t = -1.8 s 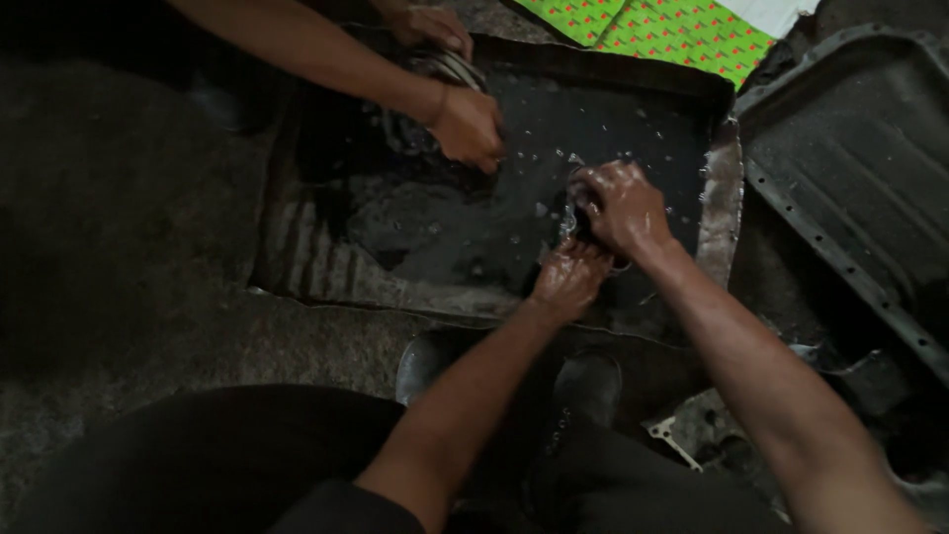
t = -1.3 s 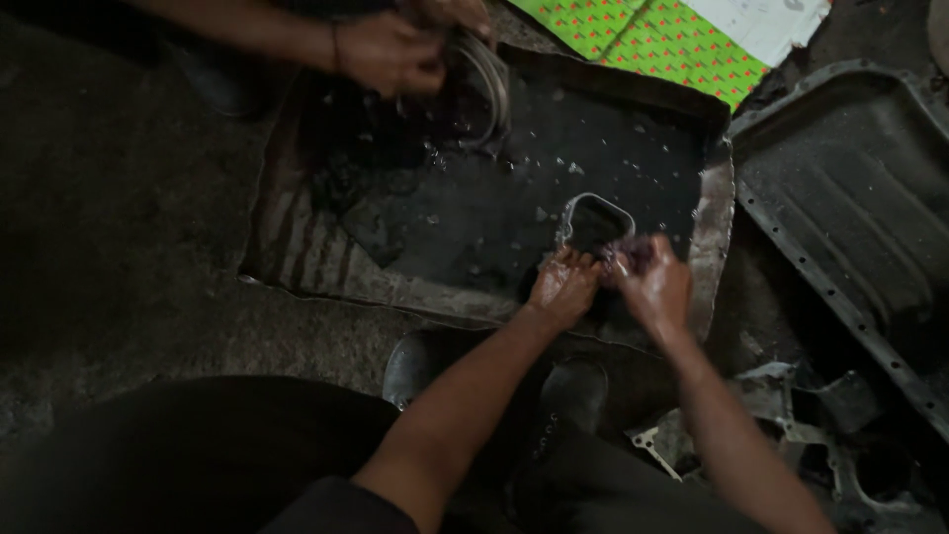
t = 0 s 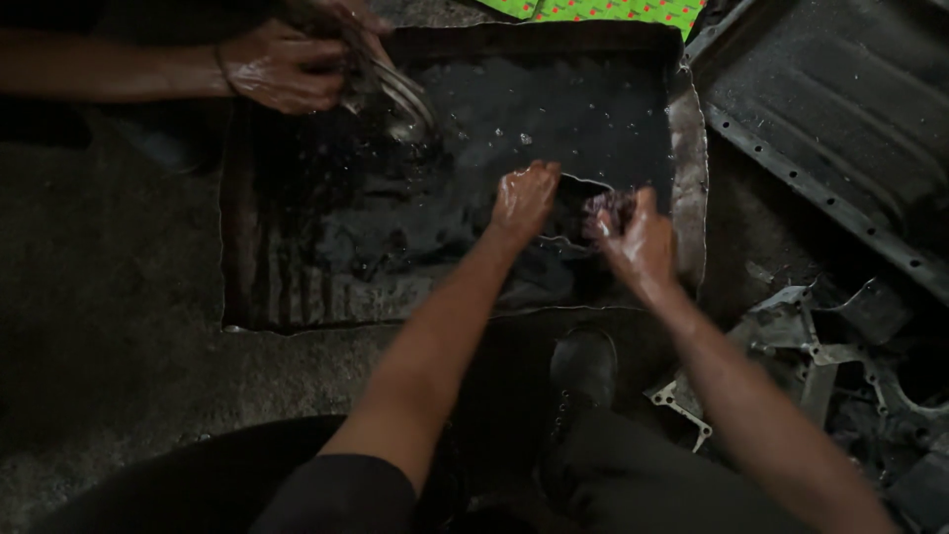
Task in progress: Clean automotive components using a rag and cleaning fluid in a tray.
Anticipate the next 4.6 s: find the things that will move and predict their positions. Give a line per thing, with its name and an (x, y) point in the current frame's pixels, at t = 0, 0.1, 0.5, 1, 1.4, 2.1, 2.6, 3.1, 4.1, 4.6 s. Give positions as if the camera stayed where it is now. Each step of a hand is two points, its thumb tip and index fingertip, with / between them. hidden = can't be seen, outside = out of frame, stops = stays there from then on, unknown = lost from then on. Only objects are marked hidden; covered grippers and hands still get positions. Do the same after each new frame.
purple rag: (608, 217) (605, 232) (613, 219) (616, 233) (605, 229) (606, 226) (618, 230) (637, 178) (593, 146) (604, 159)
left hand: (546, 184)/(549, 178) (544, 184)/(549, 179) (528, 194)/(526, 186) (535, 196)/(511, 161) (556, 207)/(550, 156) (556, 217)/(546, 157) (551, 212)/(545, 155) (556, 218)/(547, 157) (546, 218)/(539, 159) (549, 211)/(537, 159)
right hand: (598, 207)/(629, 208) (596, 223)/(627, 225) (610, 218)/(632, 216) (616, 221)/(631, 214) (590, 223)/(607, 219) (590, 225)/(614, 216) (606, 226)/(633, 215) (631, 175)/(650, 161) (597, 173)/(577, 138) (626, 174)/(608, 152)

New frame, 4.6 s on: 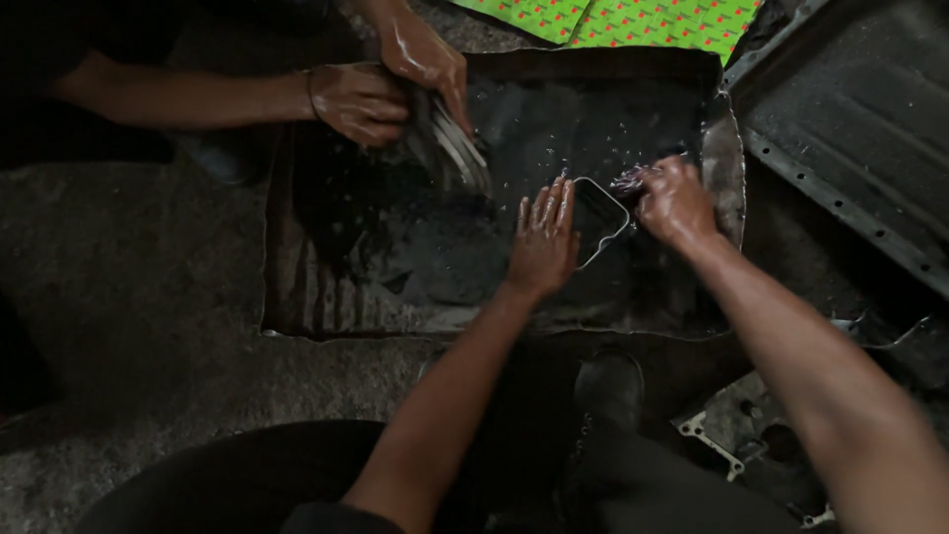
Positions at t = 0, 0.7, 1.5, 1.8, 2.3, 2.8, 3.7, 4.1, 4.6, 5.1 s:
square metal cup housing: (592, 223) (577, 214) (555, 233) (555, 233) (555, 233) (582, 227) (590, 214) (587, 211) (576, 208) (574, 207)
purple rag: (635, 181) (585, 227) (616, 217) (624, 234) (628, 217) (616, 229) (637, 227) (663, 201) (654, 195) (638, 178)
left hand: (576, 232)/(565, 181) (625, 258)/(631, 218) (634, 205)/(625, 195) (654, 228)/(636, 222) (607, 189)/(604, 181) (581, 186)/(570, 156) (574, 175)/(566, 163) (607, 243)/(594, 206) (593, 240)/(590, 230) (554, 202)/(557, 194)
right hand: (657, 196)/(638, 174) (576, 234)/(586, 208) (652, 177)/(594, 189) (654, 181)/(591, 183) (643, 186)/(593, 190) (622, 214)/(616, 208) (608, 225)/(626, 211) (652, 195)/(674, 177) (655, 164)/(679, 162) (655, 170)/(651, 154)

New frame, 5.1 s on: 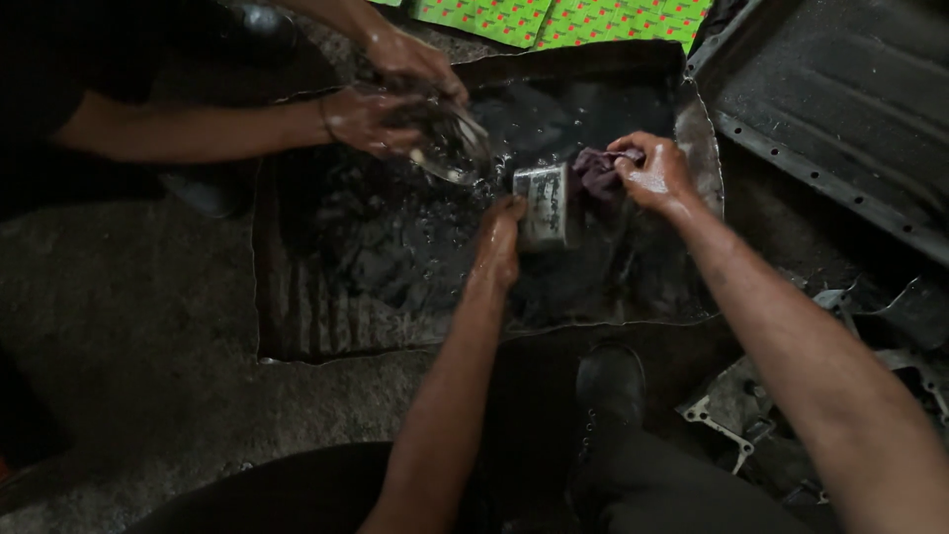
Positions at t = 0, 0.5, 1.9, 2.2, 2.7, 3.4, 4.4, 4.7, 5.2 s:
square metal cup housing: (543, 206) (541, 220) (538, 221) (541, 227) (536, 214) (524, 229) (545, 212) (527, 209) (516, 217)
purple rag: (603, 171) (607, 158) (609, 196) (540, 219) (545, 181) (520, 210) (606, 183) (589, 165) (565, 169)
left hand: (523, 203)/(527, 194) (504, 207)/(510, 213) (479, 194)/(511, 199) (491, 190)/(538, 196) (496, 205)/(527, 208) (478, 208)/(520, 215) (592, 217)/(514, 186) (562, 219)/(490, 189) (501, 184)/(496, 186)
right hand: (619, 161)/(613, 146) (639, 114)/(634, 112) (623, 172)/(609, 168) (533, 230)/(542, 215) (538, 180)/(548, 166) (514, 232)/(518, 216) (609, 156)/(610, 160) (584, 171)/(586, 159) (579, 217)/(558, 177)

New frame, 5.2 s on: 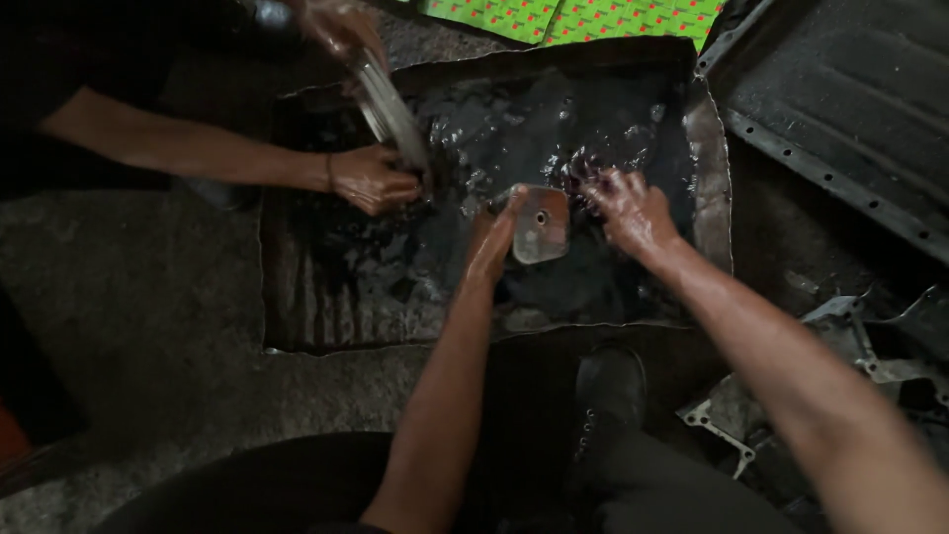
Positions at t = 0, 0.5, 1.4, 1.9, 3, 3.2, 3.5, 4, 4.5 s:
square metal cup housing: (538, 224) (547, 217) (544, 189) (556, 182) (548, 194) (551, 202) (555, 203) (559, 204) (554, 213)
purple rag: (590, 177) (570, 199) (580, 221) (606, 222) (581, 216) (589, 212) (608, 190) (621, 184) (612, 172)
left hand: (524, 191)/(519, 191) (536, 194)/(542, 195) (558, 194)/(500, 183) (585, 209)/(531, 177) (560, 230)/(528, 191) (562, 237)/(532, 203) (565, 243)/(534, 195) (569, 242)/(527, 192) (526, 219)/(498, 192)
right hand: (602, 226)/(583, 184) (575, 214)/(578, 197) (581, 245)/(581, 200) (598, 227)/(606, 201) (574, 222)/(574, 205) (583, 219)/(588, 202) (604, 201)/(611, 190) (615, 195)/(626, 185) (620, 203)/(601, 168)

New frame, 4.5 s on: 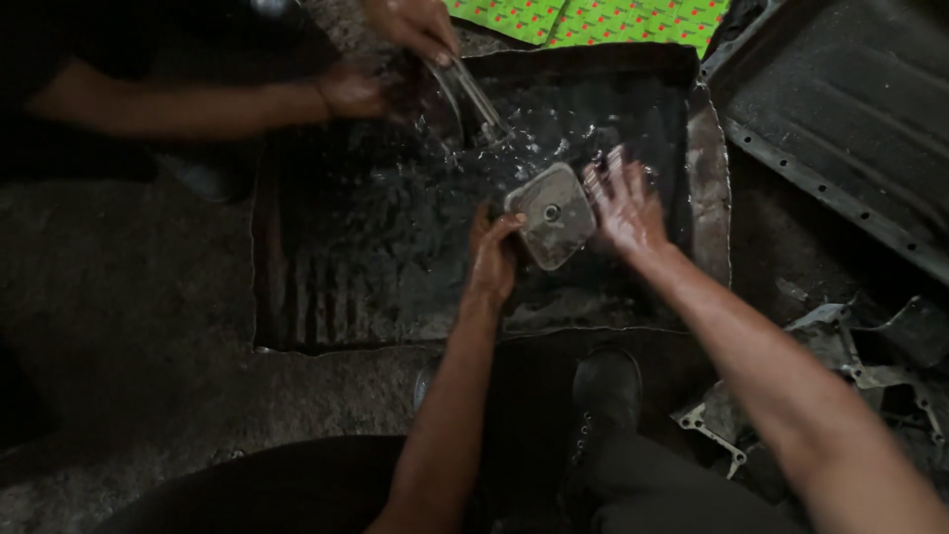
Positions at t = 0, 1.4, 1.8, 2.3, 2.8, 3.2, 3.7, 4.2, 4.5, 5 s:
square metal cup housing: (550, 217) (562, 205) (533, 216) (554, 214) (570, 227) (568, 223) (535, 200) (531, 203) (543, 214) (559, 222)
purple rag: (605, 178) (593, 240) (572, 213) (565, 226) (593, 226) (601, 220) (607, 234) (619, 255) stops
left hand: (523, 222)/(494, 195) (518, 198)/(534, 207) (496, 190)/(530, 195) (511, 194)/(539, 193) (540, 197)/(571, 203) (548, 197)/(551, 186) (538, 192)/(500, 152) (478, 187)/(508, 181) (494, 192)/(524, 188) (501, 209)/(536, 212)
right hand: (611, 208)/(594, 174) (565, 208)/(564, 214) (581, 203)/(570, 188) (553, 251)/(529, 221) (585, 224)/(575, 210) (569, 242)/(567, 234) (607, 238)/(606, 226) (587, 238)/(597, 195) (571, 226)/(580, 237) (581, 249)/(592, 243)

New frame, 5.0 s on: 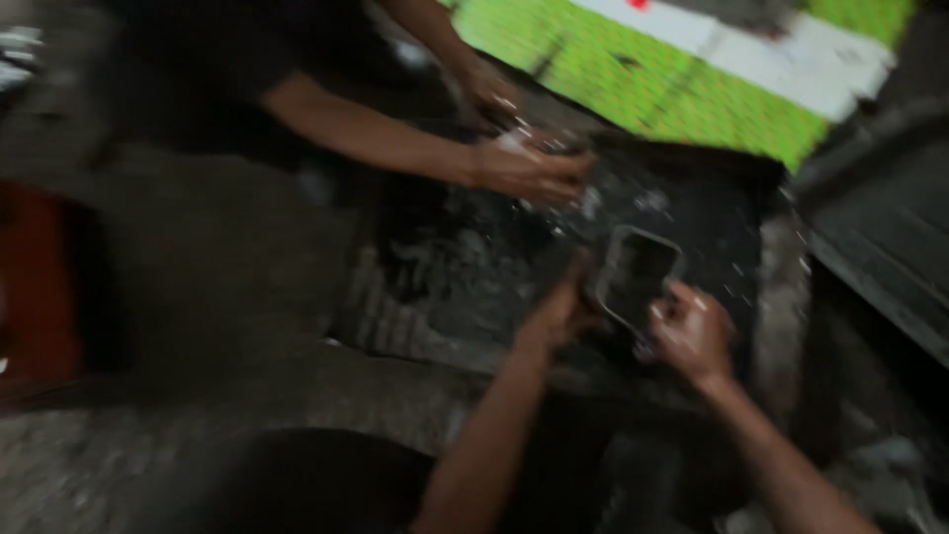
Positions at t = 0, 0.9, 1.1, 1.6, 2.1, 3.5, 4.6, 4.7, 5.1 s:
square metal cup housing: (635, 277) (612, 246) (610, 231) (641, 246) (643, 262) (638, 254) (638, 253) (640, 253) (679, 261)
left hand: (581, 254)/(612, 263) (609, 231)/(597, 221) (612, 222)/(587, 230) (638, 232)/(614, 239) (597, 241)/(637, 249) (592, 248)/(639, 245) (589, 227)/(619, 227) (600, 226)/(620, 230) (675, 247)/(659, 223)
right hand: (653, 308)/(664, 305) (667, 294)/(672, 287) (667, 305)/(672, 297) (676, 307)/(679, 293) (685, 296)/(678, 285) (674, 295)/(668, 283) (674, 263)/(657, 263) (670, 264)/(656, 264) (644, 302)/(647, 262)

